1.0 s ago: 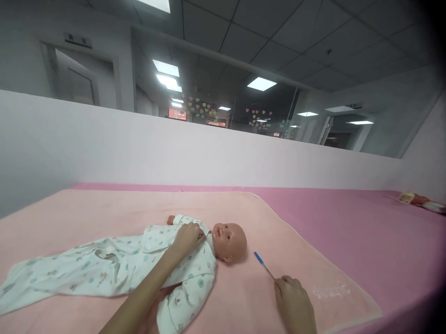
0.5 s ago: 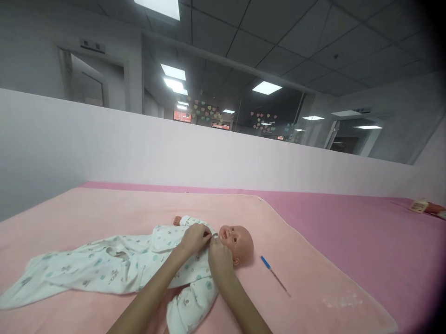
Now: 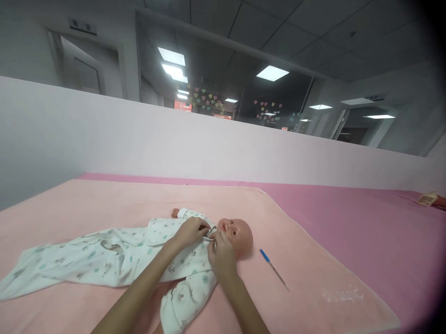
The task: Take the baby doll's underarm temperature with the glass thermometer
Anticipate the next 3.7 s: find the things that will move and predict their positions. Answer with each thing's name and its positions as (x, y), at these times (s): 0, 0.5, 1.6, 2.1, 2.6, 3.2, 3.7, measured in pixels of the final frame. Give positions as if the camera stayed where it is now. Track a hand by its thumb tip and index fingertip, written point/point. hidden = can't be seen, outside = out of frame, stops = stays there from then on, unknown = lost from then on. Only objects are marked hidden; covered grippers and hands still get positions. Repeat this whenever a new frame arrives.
left hand: (207, 231)/(210, 235) (211, 231)/(213, 235) (209, 233)/(214, 235) (208, 233)/(210, 237) (208, 236)/(216, 222) (206, 232)/(213, 223) (194, 227)/(197, 229)
right hand: (216, 241)/(209, 242) (212, 239)/(206, 237) (214, 237)/(208, 233) (215, 238)/(208, 236) (212, 241)/(209, 232) (211, 238)/(208, 232) (202, 237)/(199, 224)

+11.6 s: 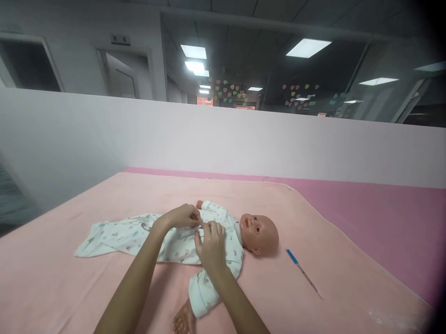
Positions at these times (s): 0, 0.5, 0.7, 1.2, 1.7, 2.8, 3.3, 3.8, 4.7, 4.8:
right hand: (201, 232)/(201, 227) (204, 234)/(199, 232) (204, 230)/(198, 230) (203, 229)/(200, 227) (204, 230)/(202, 230) (205, 229)/(205, 227) (206, 226)/(203, 226) (206, 227)/(201, 223) (211, 232)/(200, 224) (211, 232)/(200, 224)

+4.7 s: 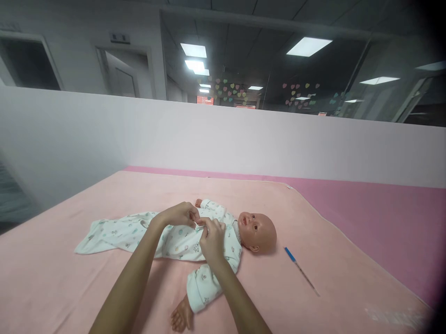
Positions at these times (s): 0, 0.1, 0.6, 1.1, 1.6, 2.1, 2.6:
left hand: (196, 227)/(198, 225) (196, 227)/(199, 225) (196, 227)/(199, 224) (199, 225)/(204, 223) (198, 226)/(200, 224) (196, 223)/(198, 221) (187, 227)/(184, 228)
right hand: (209, 230)/(198, 222) (209, 230)/(198, 222) (202, 228)/(198, 226) (208, 227)/(203, 223) (197, 229)/(199, 228) (197, 229)/(197, 227) (213, 220)/(210, 222)

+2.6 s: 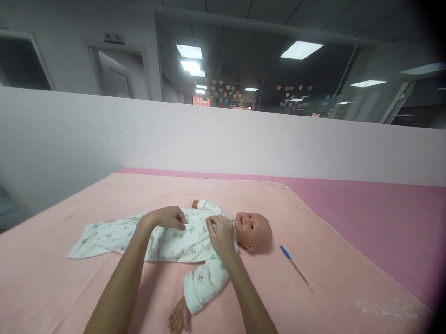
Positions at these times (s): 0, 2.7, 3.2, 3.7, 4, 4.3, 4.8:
right hand: (210, 221)/(207, 223) (257, 273)/(248, 270) (260, 271)/(252, 267) stops

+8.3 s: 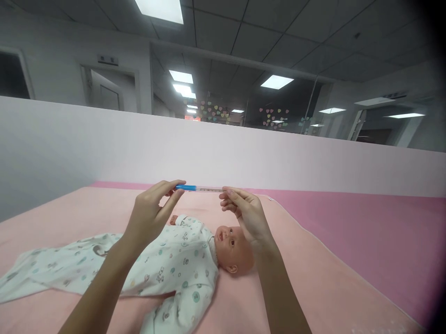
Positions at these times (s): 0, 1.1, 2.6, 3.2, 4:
glass thermometer with blue cap: (203, 189) (240, 185) (291, 264) (289, 270) (287, 279)
white patterned baby onesie: (132, 266) (132, 266) (132, 266) (132, 266) (142, 264)
left hand: (182, 192)/(186, 185) (177, 204)/(181, 200) (192, 225)/(194, 224) (195, 240)/(198, 240) (203, 242)/(202, 250)
right hand: (229, 191)/(223, 190) (256, 189)/(253, 189) (303, 265)/(303, 268) (247, 251)/(248, 257) (206, 248)/(207, 246)

